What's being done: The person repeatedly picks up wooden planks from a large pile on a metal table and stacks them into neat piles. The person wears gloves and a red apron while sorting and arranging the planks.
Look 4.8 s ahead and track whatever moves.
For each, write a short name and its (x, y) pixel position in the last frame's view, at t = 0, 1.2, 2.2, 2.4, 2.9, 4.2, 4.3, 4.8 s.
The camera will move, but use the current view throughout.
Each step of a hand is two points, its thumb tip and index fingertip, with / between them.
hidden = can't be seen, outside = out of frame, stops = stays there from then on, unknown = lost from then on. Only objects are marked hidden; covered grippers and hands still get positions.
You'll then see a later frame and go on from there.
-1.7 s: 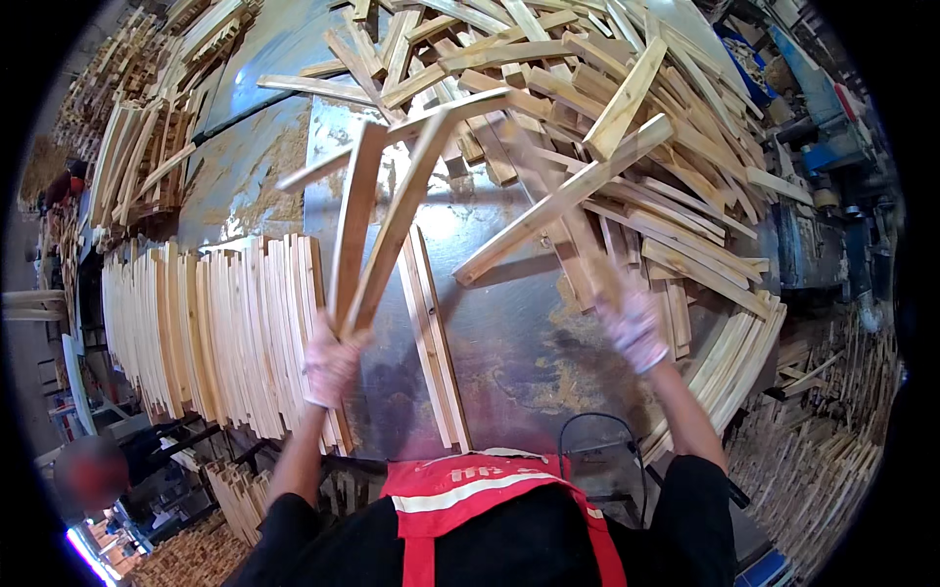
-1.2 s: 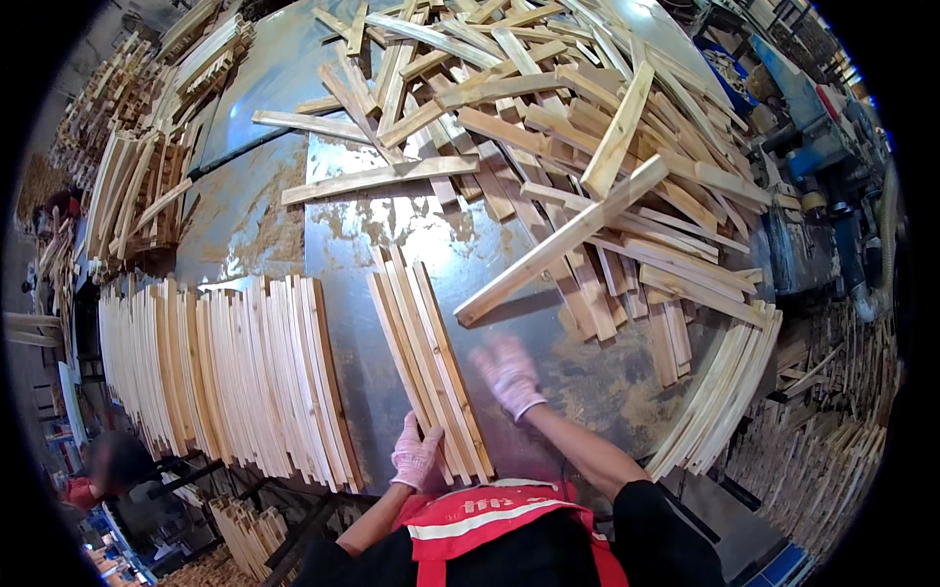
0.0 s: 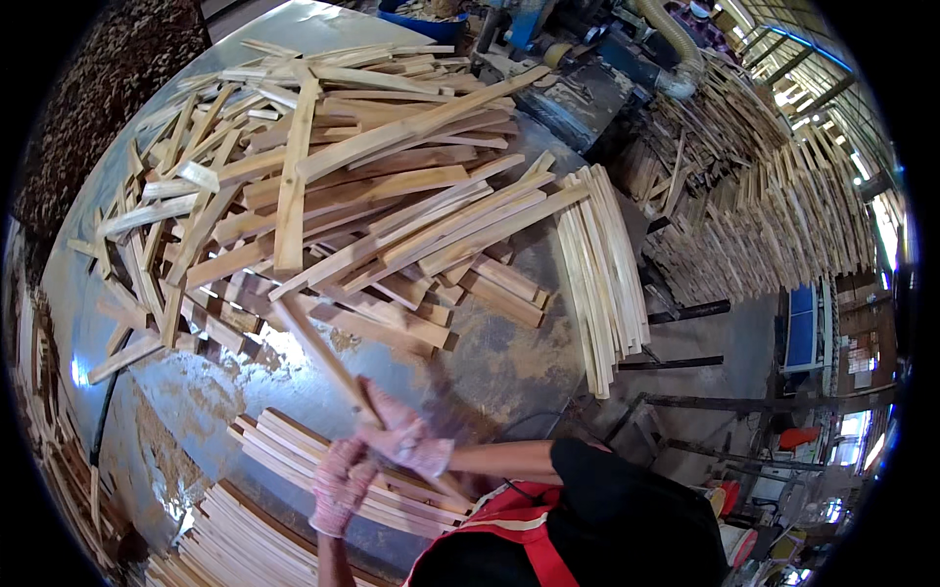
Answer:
yellowish wooden plank: hidden hidden (208, 319) (211, 336) (196, 416) (169, 403) (189, 443) (309, 510)
narrow wooden plank: hidden hidden (315, 316) (340, 321) (354, 365) (313, 358) (332, 392) (331, 421)
left hand: (375, 466)/(366, 443) (270, 540)/(258, 508) (245, 319)/(219, 311) (242, 352)/(220, 344) (217, 456)/(213, 438) (209, 442)/(201, 420) (252, 501)/(227, 473) (377, 538)/(359, 534)
right hand: (361, 428)/(366, 374) (395, 376)/(371, 348) (308, 326)/(311, 320) (361, 347)/(351, 312) (396, 390)/(391, 365) (396, 405)/(371, 378) (410, 450)/(382, 426) (408, 456)/(405, 443)

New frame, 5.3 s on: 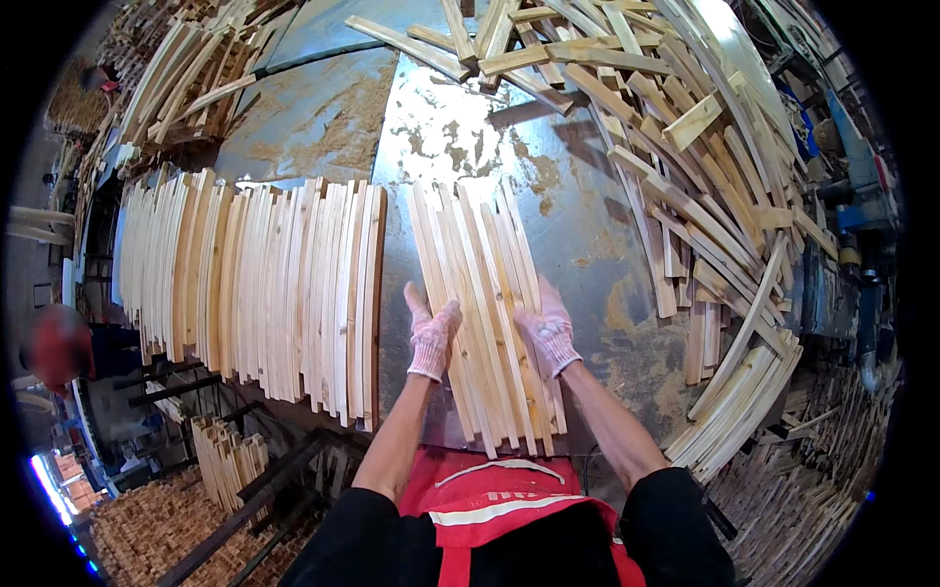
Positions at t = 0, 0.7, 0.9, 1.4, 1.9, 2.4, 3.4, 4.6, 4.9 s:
large bundle of wooden planks: (485, 316) (390, 198) (449, 384) (455, 293) (435, 297) (433, 299) stops
left hand: (457, 308)/(423, 285) (328, 287)/(318, 241) (388, 326)/(384, 291) (388, 309)/(406, 275) (432, 317)/(427, 293) (509, 253)/(518, 225) outside (525, 397)/(516, 380) (543, 339)/(500, 310)
right hand: (514, 308)/(529, 279) (463, 286)/(501, 216) (510, 362)/(506, 314) (516, 306)/(513, 289) (468, 346)/(477, 309) (529, 299)/(543, 268) (709, 365)/(743, 345) (533, 396)/(559, 358) (556, 395)/(562, 381)

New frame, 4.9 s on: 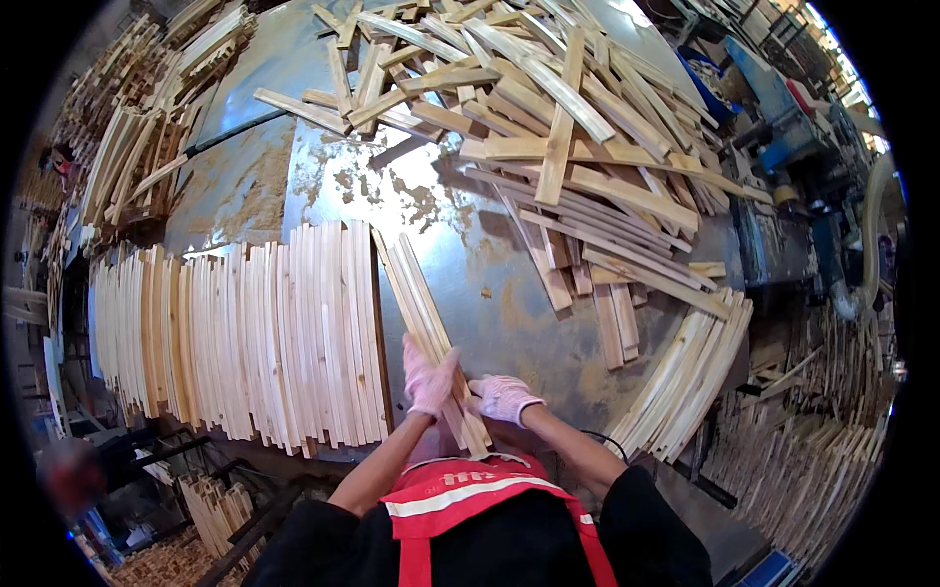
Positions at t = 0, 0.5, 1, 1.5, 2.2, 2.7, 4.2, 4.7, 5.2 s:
small bundle of wooden planks: (430, 340) (421, 305) (415, 334) (411, 320) (397, 329) (384, 338) hidden hidden hidden
yellow knotted plank: hidden hidden (450, 316) (555, 383) (610, 418) (637, 387) hidden hidden hidden
left hand: (450, 354)/(406, 334) (403, 289)/(420, 277) (428, 321)/(401, 300) (418, 319)/(397, 283) (443, 353)/(439, 316) (467, 424)/(467, 402) (374, 391)/(383, 370) (322, 397)/(339, 369) (296, 387)/(304, 372)
right hand: (470, 404)/(478, 390) (419, 332)/(432, 305) (453, 366)/(455, 348) (557, 462)/(586, 445) (586, 455)/(592, 451) (630, 397)/(639, 408) (359, 327)/(365, 310) (334, 348)/(342, 342) (276, 331)/(278, 308)

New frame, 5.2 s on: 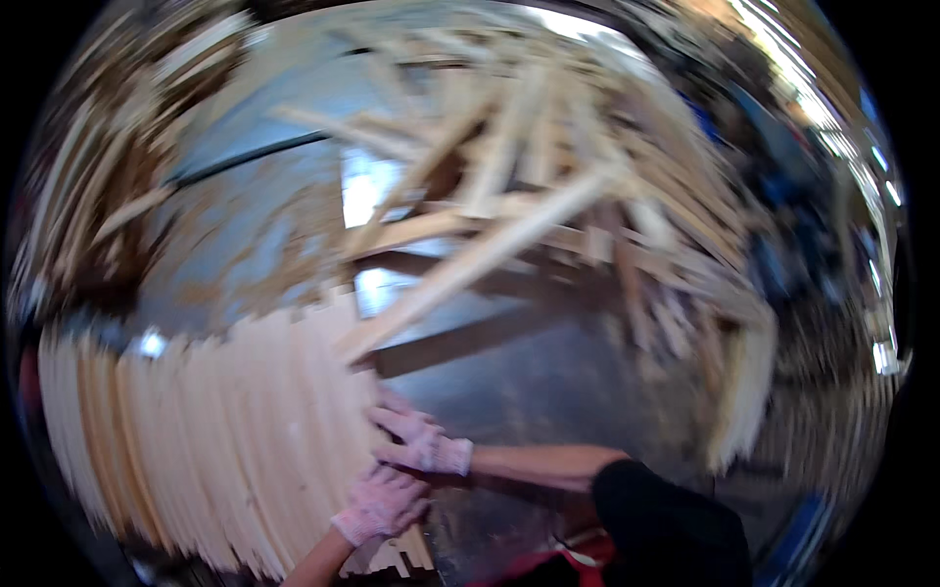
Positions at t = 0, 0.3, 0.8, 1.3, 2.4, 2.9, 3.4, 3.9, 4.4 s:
long pale plank: (477, 264) (477, 264) (487, 142) hidden hidden hidden hidden hidden hidden
left hand: (422, 507)/(425, 485) (420, 468)/(414, 423) (432, 229)/(411, 222) (520, 280)/(517, 278) (544, 238)/(542, 239) (584, 169)/(568, 172) (641, 239)/(591, 228) (580, 235)/(542, 226) (627, 207)/(623, 214)
right hand: (380, 443)/(371, 411) (521, 424)/(516, 412) (707, 415)/(716, 404) (711, 434)/(718, 427) (655, 319)/(684, 278) (651, 233)/(659, 203) (688, 277)/(697, 255) (693, 300)/(693, 278) (689, 200)/(690, 188)

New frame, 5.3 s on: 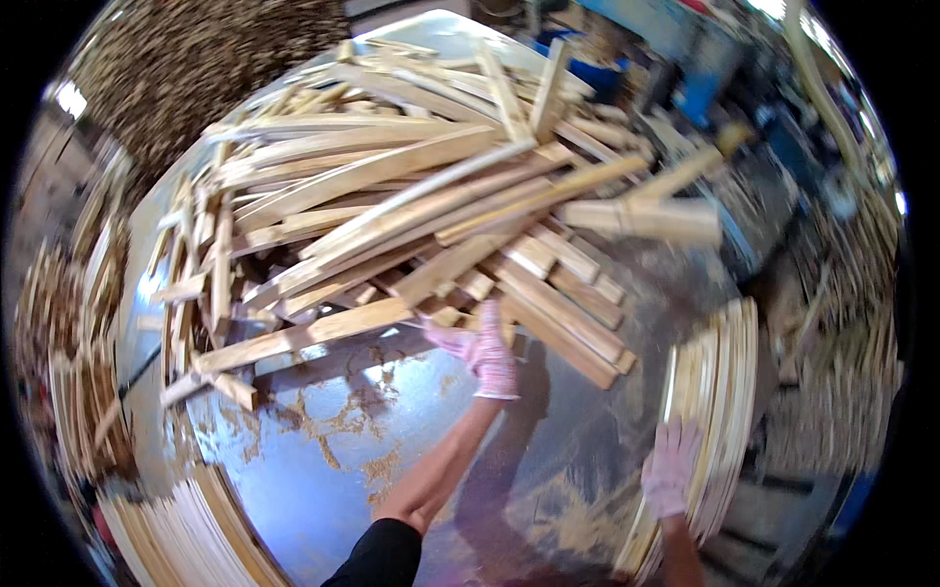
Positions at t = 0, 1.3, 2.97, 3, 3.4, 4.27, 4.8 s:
pair of narrow planks: hidden (422, 429) (435, 403) (433, 407) (418, 394) (423, 425) (341, 488)
flat wooden plank: hidden hidden hidden hidden (582, 255) (479, 454) (406, 522)
light wooden plank: hidden hidden hidden hidden hidden (558, 289) (541, 336)
left hand: (491, 299)/(425, 323) (416, 505)/(428, 489) (451, 520)/(419, 475) (447, 521)/(414, 475) (430, 519)/(409, 474) (467, 530)/(453, 494) outside/(366, 546)
right hand: (652, 458)/(665, 428) (441, 545)/(451, 509) (529, 415)/(541, 393) (552, 380)/(572, 352) (606, 277)/(628, 252) (493, 537)/(496, 507) (556, 336)/(558, 311)

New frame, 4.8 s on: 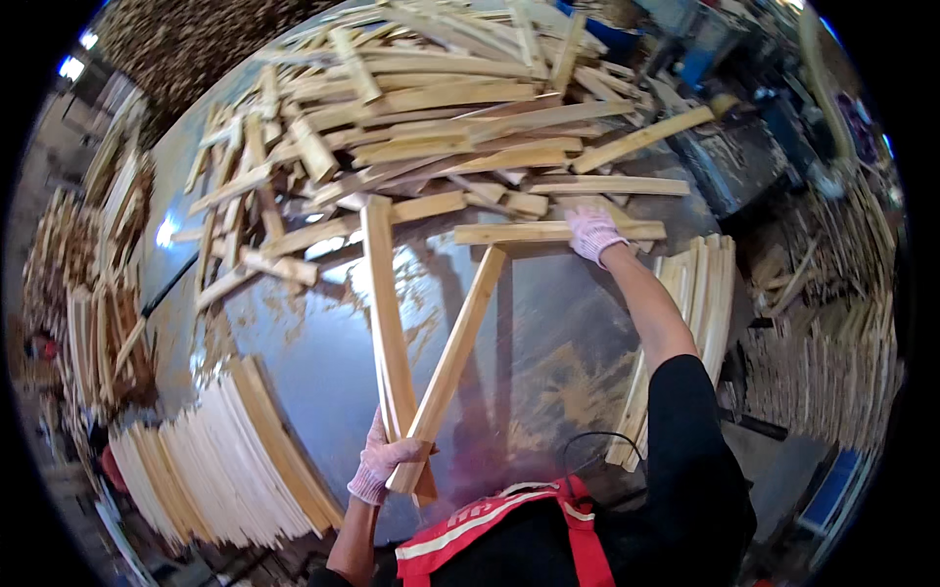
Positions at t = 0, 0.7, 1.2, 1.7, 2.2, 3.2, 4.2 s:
pair of narrow planks: (389, 340) (411, 390) (393, 406) stops
flat wooden plank: (448, 367) (428, 390) hidden hidden hidden hidden hidden
light wooden plank: (558, 232) (442, 393) (425, 406) stops
tan wooden plank: (609, 186) (609, 186) (611, 197) (547, 373) (308, 422) (291, 448) (291, 448)
left hand: (420, 443)/(406, 400) (435, 459)/(404, 428) (490, 277)/(476, 258) (536, 356)/(532, 337) (291, 384)/(298, 378) (402, 539)/(398, 535) (411, 478)/(410, 470)
right hand: (570, 233)/(572, 214) (472, 363)/(478, 354) (614, 195)/(614, 185) (554, 403)/(549, 376) (531, 543)/(532, 504) (593, 500)/(591, 491) (613, 526)/(611, 519)

